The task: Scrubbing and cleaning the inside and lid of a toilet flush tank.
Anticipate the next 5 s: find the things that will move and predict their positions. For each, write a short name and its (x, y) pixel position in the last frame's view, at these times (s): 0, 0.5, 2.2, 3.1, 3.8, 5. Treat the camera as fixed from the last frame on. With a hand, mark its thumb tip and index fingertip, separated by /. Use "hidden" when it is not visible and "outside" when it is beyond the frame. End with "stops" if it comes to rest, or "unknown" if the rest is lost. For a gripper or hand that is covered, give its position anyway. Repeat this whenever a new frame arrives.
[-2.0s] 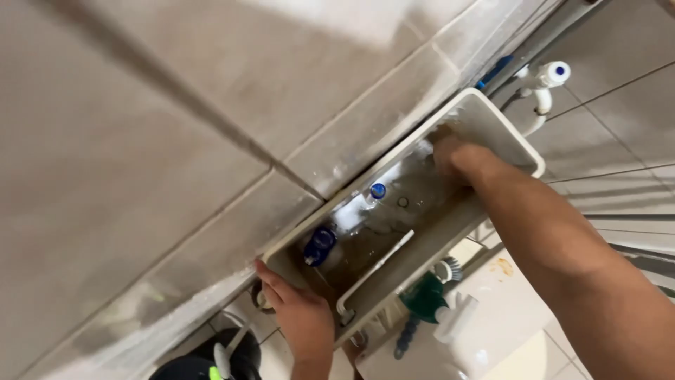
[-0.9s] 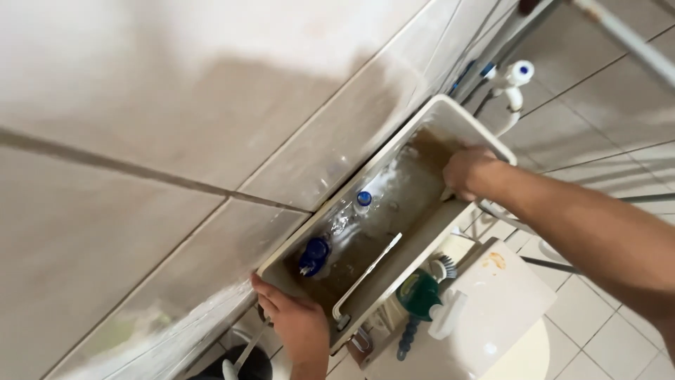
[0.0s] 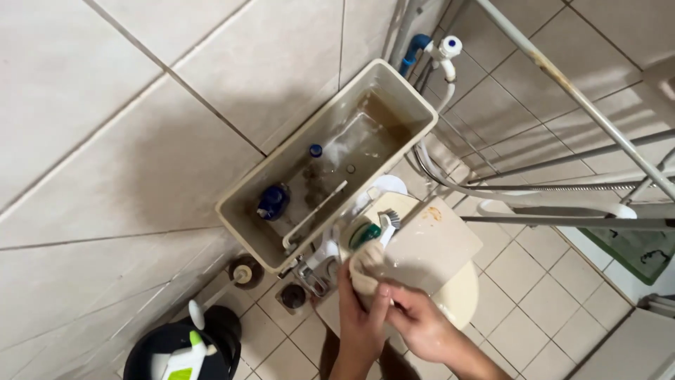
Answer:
beige striped sponge cloth: (366, 268) hidden (392, 291) (379, 282) (400, 280) (336, 219)
cream rectangular toilet tank lid: (413, 264) (413, 264) (406, 276) (398, 268) (393, 264) (393, 264)
green spray bottle with white trigger: (370, 234) (370, 234) (370, 234) (370, 234) (446, 317) outside
left hand: (386, 287)/(359, 252) (386, 279)/(389, 281) unknown
right hand: (387, 305)/(374, 296) (397, 275)/(395, 269) (394, 253)/(407, 256) (373, 262)/(410, 241) (466, 300)/(467, 279) (435, 379)/(440, 369)

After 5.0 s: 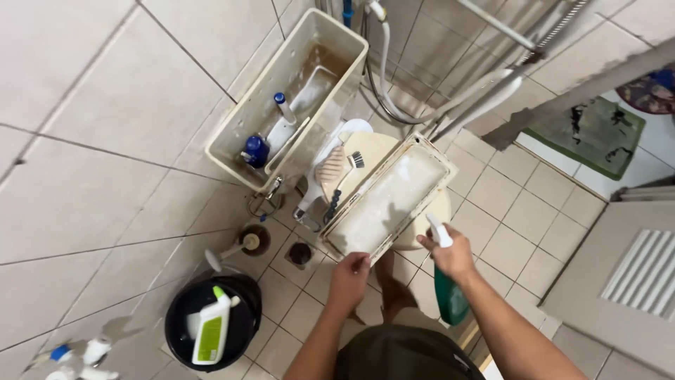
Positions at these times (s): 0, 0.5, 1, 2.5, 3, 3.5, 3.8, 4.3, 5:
green spray bottle with white trigger: (448, 283) (444, 314) (436, 354) (412, 373) (420, 346) (428, 355) (420, 364) (389, 340) (438, 312)
left hand: (369, 259)/(368, 256) (377, 276)/(376, 271) (338, 278)/(339, 275) (337, 301)/(337, 300) (432, 379)/(414, 325) (444, 378)/(435, 352) outside/(428, 356) (405, 332)/(390, 307) (450, 304)/(447, 287)
right hand: (417, 239)/(422, 235) (427, 259)/(439, 257) (390, 307)/(403, 301) (364, 349)/(377, 342) (393, 304)/(404, 302) (410, 304)/(420, 314) (387, 320)/(399, 325) (350, 304)/(356, 294) (430, 250)/(439, 258)

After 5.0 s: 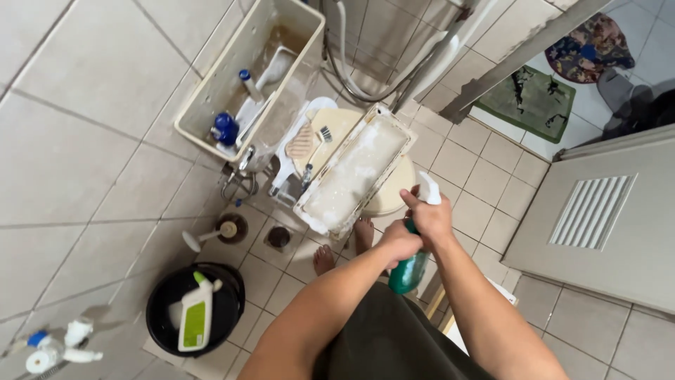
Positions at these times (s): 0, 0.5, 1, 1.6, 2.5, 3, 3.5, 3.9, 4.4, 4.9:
green spray bottle with white trigger: (413, 248) (455, 265) (452, 281) (446, 222) (304, 150) (292, 137) (319, 116) stops
white scrub brush with dark handle: (313, 155) (313, 155) (313, 155) (313, 155) (313, 155) (333, 141) (402, 143) (386, 117) (365, 149) (361, 153)
left hand: (423, 240)/(420, 229) (469, 256)/(461, 252) (460, 268)/(451, 261) (460, 218)/(449, 205) (325, 156)/(311, 151) (305, 138)/(290, 130) (321, 154)/(311, 146) (324, 206)/(294, 195) (325, 203)/(295, 198) (326, 205)/(295, 202)
right hand: (400, 192)/(409, 199) (440, 206)/(446, 213) (422, 228)/(430, 232) (428, 166)/(435, 173) (338, 141)/(339, 143) (333, 137)/(336, 141) (396, 135)/(395, 139) (382, 132)/(384, 129) (374, 150)/(376, 147) (373, 147)/(370, 141)

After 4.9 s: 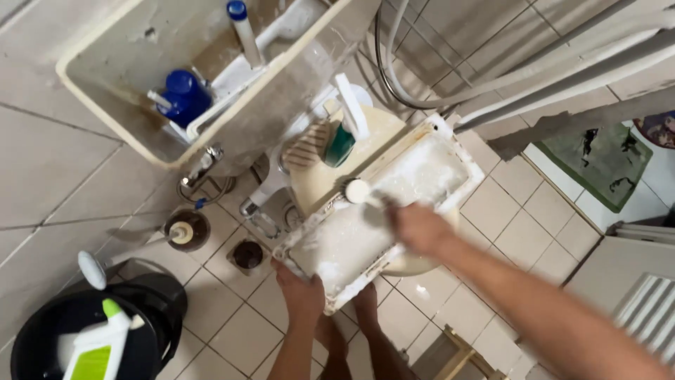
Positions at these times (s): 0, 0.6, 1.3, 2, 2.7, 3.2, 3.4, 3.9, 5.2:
cream rectangular toilet tank lid: (378, 213) (375, 210) (379, 210) (384, 224) (391, 211) (384, 196) (378, 199) (381, 200) (379, 213)
white scrub brush with dark handle: (388, 208) (445, 172) (454, 137) (422, 140) (362, 257) (346, 236) (402, 194) (350, 219) (333, 201)
left hand: (315, 275)/(269, 259) (319, 269)/(272, 256) (333, 285)/(286, 283) (352, 300)/(311, 304) (337, 278)/(289, 274) (321, 256)/(274, 248) (320, 255)/(274, 246) (315, 251)/(269, 239) (320, 254)/(297, 245)
right hand: (410, 204)/(407, 191) (425, 202)/(427, 195) (443, 157)/(442, 154) (416, 172)/(420, 172) (384, 255)/(378, 228) (368, 244)/(364, 220) (400, 222)/(397, 210) (370, 222)/(364, 211) (338, 207)/(338, 197)

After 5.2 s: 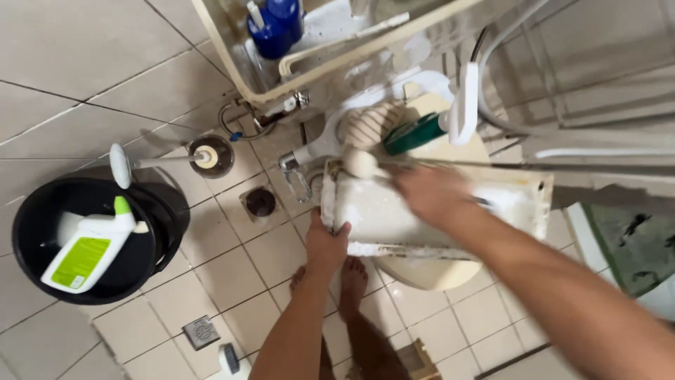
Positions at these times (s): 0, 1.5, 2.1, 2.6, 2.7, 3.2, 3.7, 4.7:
cream rectangular toilet tank lid: (435, 211) (438, 217) (434, 206) (435, 210) (437, 209) (426, 214) (422, 204) (421, 196)
white scrub brush with dark handle: (394, 180) (350, 181) (362, 249) (363, 218) (359, 231) (411, 281) (409, 295) (395, 301)
left hand: (350, 225)/(329, 208) (346, 227)/(322, 212) (307, 214)/(325, 205) (297, 203)/(332, 217) (297, 201)/(332, 217) (343, 215)/(329, 218) (344, 226)/(323, 225) (345, 230)/(328, 230)
right hand: (397, 188)/(397, 179) (357, 191)/(361, 179) (388, 240)/(373, 209) (379, 256)/(363, 224) (378, 251)/(372, 221) (403, 297)/(403, 283) (415, 304)/(422, 279) (412, 302)/(416, 289)

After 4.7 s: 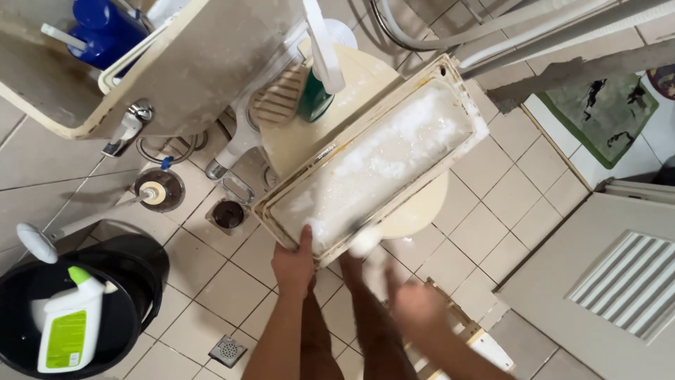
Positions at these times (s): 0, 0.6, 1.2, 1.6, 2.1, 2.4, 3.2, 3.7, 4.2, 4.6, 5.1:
white scrub brush with dark handle: (388, 273) (405, 220) (466, 163) (441, 152) (400, 175) (336, 224) (368, 202) (323, 243) (447, 195) (434, 199) (388, 252)
left hand: (305, 226)/(293, 231) (306, 230)/(282, 235) (304, 222)/(286, 223) (306, 225)/(285, 226) (308, 226)/(274, 226) (308, 226)/(280, 224) (278, 229)/(285, 228) (280, 234)/(282, 231) (277, 232)/(278, 232) (303, 233)/(284, 233) (309, 244)/(285, 238)
right hand: (404, 268)/(406, 253) (419, 245)/(407, 226) (447, 185)/(448, 168) (430, 181)/(432, 179) (386, 202)/(384, 197) (352, 218)/(351, 205) (365, 216)/(368, 205) (330, 255)/(330, 236) (428, 212)/(436, 207) (427, 210)/(427, 203) (391, 270)/(389, 247)

